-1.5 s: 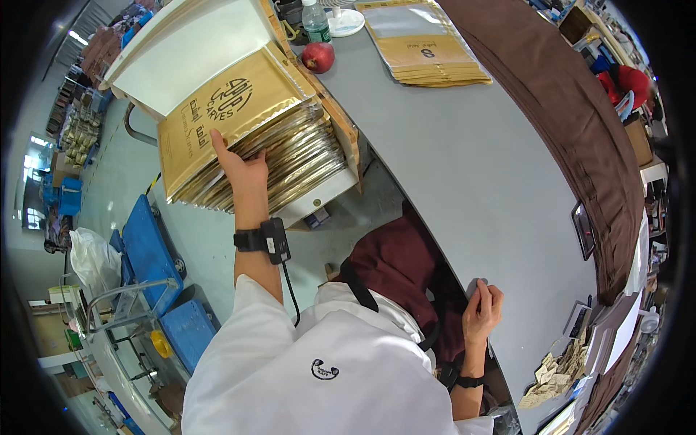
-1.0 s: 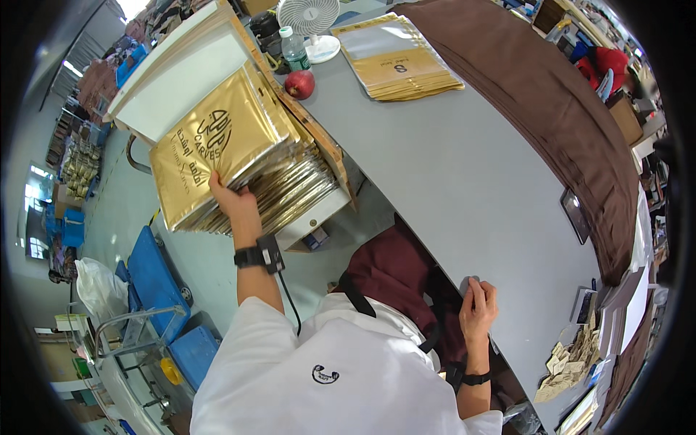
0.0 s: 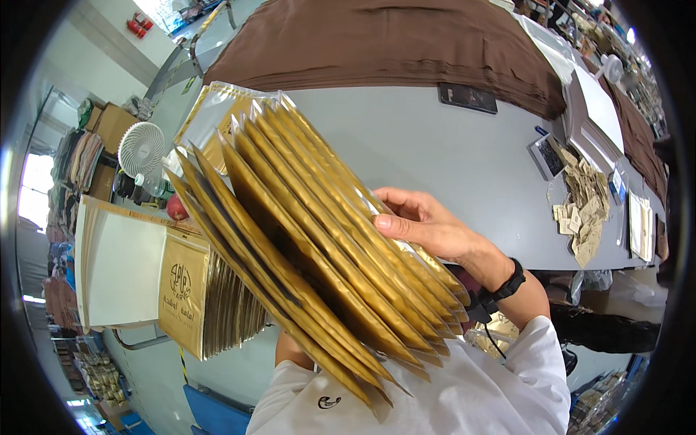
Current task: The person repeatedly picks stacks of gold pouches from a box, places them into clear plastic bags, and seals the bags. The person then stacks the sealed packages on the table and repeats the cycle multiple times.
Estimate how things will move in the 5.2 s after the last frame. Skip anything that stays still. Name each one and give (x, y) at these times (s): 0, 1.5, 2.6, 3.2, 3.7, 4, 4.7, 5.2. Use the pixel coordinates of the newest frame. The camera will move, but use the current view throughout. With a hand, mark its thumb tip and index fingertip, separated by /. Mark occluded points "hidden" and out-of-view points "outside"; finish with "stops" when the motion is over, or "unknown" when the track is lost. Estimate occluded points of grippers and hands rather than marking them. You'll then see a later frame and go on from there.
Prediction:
stack of gold pouches: (315, 245) (330, 238) (372, 196) (388, 189) (391, 189) (386, 179) (357, 200) (396, 168)
clear plastic bag: hidden hidden hidden (553, 49) (553, 49) (553, 49) (552, 50) (531, 31)
left hand: (290, 246)/(305, 219) (294, 248)/(316, 220) (302, 215)/(324, 192) (338, 190)/(343, 186) (332, 203)/(333, 193) (333, 204)/(316, 198) (307, 235)/(290, 225) (344, 201)/(333, 190)
right hand: (371, 217)/(350, 201) (374, 249)/(371, 219) (430, 219)/(422, 155) (497, 142)/(497, 140) (553, 86)/(555, 83) (559, 76)/(561, 71) (558, 70)/(560, 74) (502, 24)/(499, 25)

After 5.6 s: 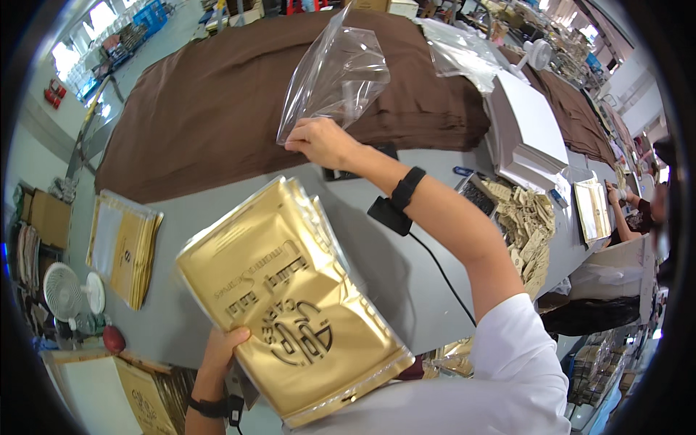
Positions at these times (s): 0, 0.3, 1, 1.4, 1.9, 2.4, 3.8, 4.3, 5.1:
stack of gold pouches: (288, 299) (292, 300) (293, 316) (304, 315) (308, 321) (304, 323) (308, 340) (313, 334) (299, 328)
clear plastic bag: (337, 78) (303, 90) (283, 111) (257, 133) (227, 164) (218, 179) (189, 214) (196, 212) (203, 197)
left hand: (245, 332)/(243, 307) (177, 272)/(167, 250) (231, 187)/(236, 163) (229, 202)/(233, 183) (211, 222)/(209, 206) (210, 240)/(211, 224) (224, 287)/(217, 275) (213, 281)/(223, 275) (207, 284)/(205, 265)
right hand: (290, 146)/(291, 144) (275, 167)/(281, 161) (256, 239)/(291, 219) (243, 262)/(273, 233) (254, 274)/(266, 242) (251, 284)/(265, 252) (250, 277)/(230, 259) (333, 254)/(347, 257) (319, 233)/(315, 241)

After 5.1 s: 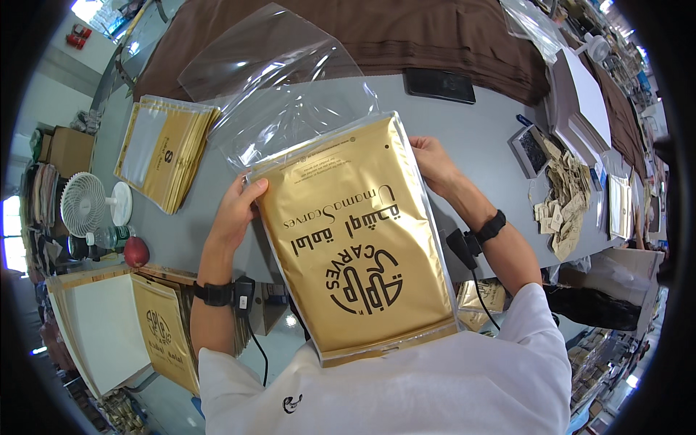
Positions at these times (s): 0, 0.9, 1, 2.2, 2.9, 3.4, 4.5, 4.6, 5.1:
stack of gold pouches: (353, 239) (357, 243) (357, 244) (349, 248) (344, 252) (347, 256) (300, 153) (297, 147) (300, 145)
clear plastic bag: (277, 87) (305, 88) (306, 89) (318, 109) (337, 194) (338, 195) (325, 162) stops
left hand: (263, 181)/(259, 166) (371, 201)/(383, 149) (373, 199)/(384, 149) (266, 236)/(266, 228) (309, 312)/(293, 282) (285, 295)/(291, 273) (376, 283)/(367, 254) stops
right hand: (391, 143)/(383, 151) (397, 125)/(399, 124) (399, 121)/(402, 119) (425, 188)/(424, 181) (424, 265)/(429, 240) (384, 298)/(361, 291) (341, 195)/(314, 169) (338, 185)/(309, 158) (343, 212)/(336, 197)

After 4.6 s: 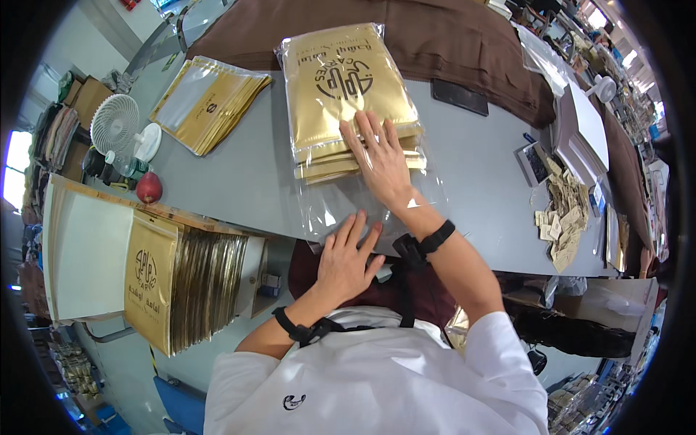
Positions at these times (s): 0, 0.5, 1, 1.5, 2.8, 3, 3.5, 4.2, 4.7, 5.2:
stack of gold pouches: (348, 100) (346, 108) (344, 99) (333, 95) (344, 124) (344, 124) (344, 124) (343, 121) stops
clear plastic bag: (357, 130) (359, 136) (358, 131) (355, 125) (359, 152) (358, 146) (346, 160) (340, 125) stops
thin adhesive liner strip: hidden hidden hidden hidden (366, 239) (380, 236) (523, 233) (395, 234) stops
left hand: (382, 259)/(379, 226) (378, 258)/(379, 228) (377, 258)/(380, 227) (377, 258)/(378, 229) (326, 244)/(327, 252) (315, 238)/(324, 248) (261, 254)/(275, 247) (259, 182)/(269, 184) (260, 154)/(273, 172) (269, 149)/(278, 174)
right hand: (366, 159)/(348, 125) (364, 188)/(360, 172) (359, 174)/(357, 163) (363, 169)/(350, 146) (334, 250)/(330, 244) (334, 252)/(331, 245) (577, 226)/(579, 213) (425, 160)/(418, 164) (428, 123)/(424, 130) (412, 126)/(422, 125)

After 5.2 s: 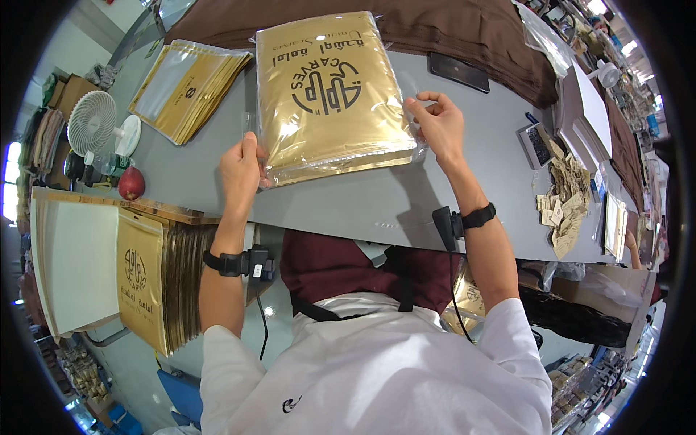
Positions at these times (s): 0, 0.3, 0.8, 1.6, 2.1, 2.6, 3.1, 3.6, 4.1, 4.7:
stack of gold pouches: (331, 96) (331, 94) (324, 95) (396, 196) (497, 317) (497, 310) hidden hidden hidden hidden
clear plastic bag: (331, 98) (333, 96) (325, 97) (386, 192) (494, 316) (497, 310) hidden hidden hidden hidden
stack of gold pouches: (146, 279) (146, 279) (146, 279) (146, 279) (146, 279) (146, 279) (146, 279) (140, 286) (143, 283) (166, 292)
left hand: (251, 133)/(262, 158) (258, 132)/(268, 156) (262, 136)/(259, 131) (337, 267)/(321, 221) (463, 332)/(485, 301) (445, 282)/(458, 264) (229, 271)/(220, 264) (162, 310)/(174, 298) (150, 286)/(154, 278) (181, 328)/(176, 302)
right hand: (408, 102)/(418, 101) (451, 85)/(459, 82) (386, 111)/(411, 87) (430, 273)/(445, 240) (476, 372)/(484, 368) (472, 315)/(468, 321) (428, 234)/(435, 191) (389, 233)/(393, 227) (382, 234)/(375, 227) (330, 214)/(323, 208)

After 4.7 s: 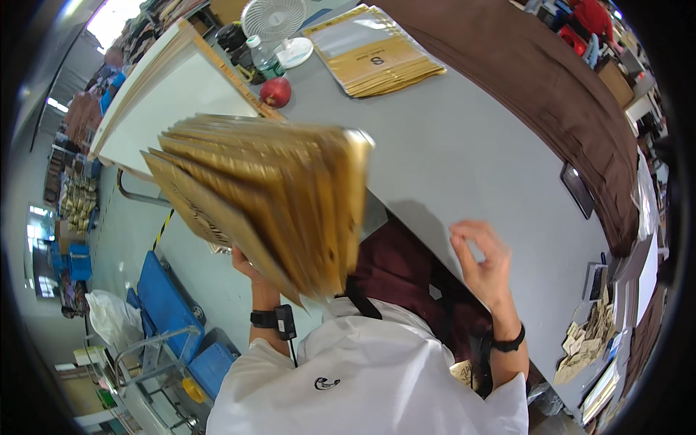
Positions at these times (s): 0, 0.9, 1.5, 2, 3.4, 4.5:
stack of gold pouches: (266, 201) (434, 228) (436, 233) (435, 226) (494, 214) (492, 213)
left hand: (233, 238)/(244, 214) (359, 209)/(387, 200) (355, 208)/(386, 203) (358, 214)/(385, 205) (470, 174)/(463, 175) (215, 157)/(220, 145)
right hand: (457, 236)/(456, 228) (481, 256)/(479, 234) (476, 261)/(473, 247) (476, 270)/(471, 247) (525, 239)/(527, 229) (539, 234)/(541, 224)

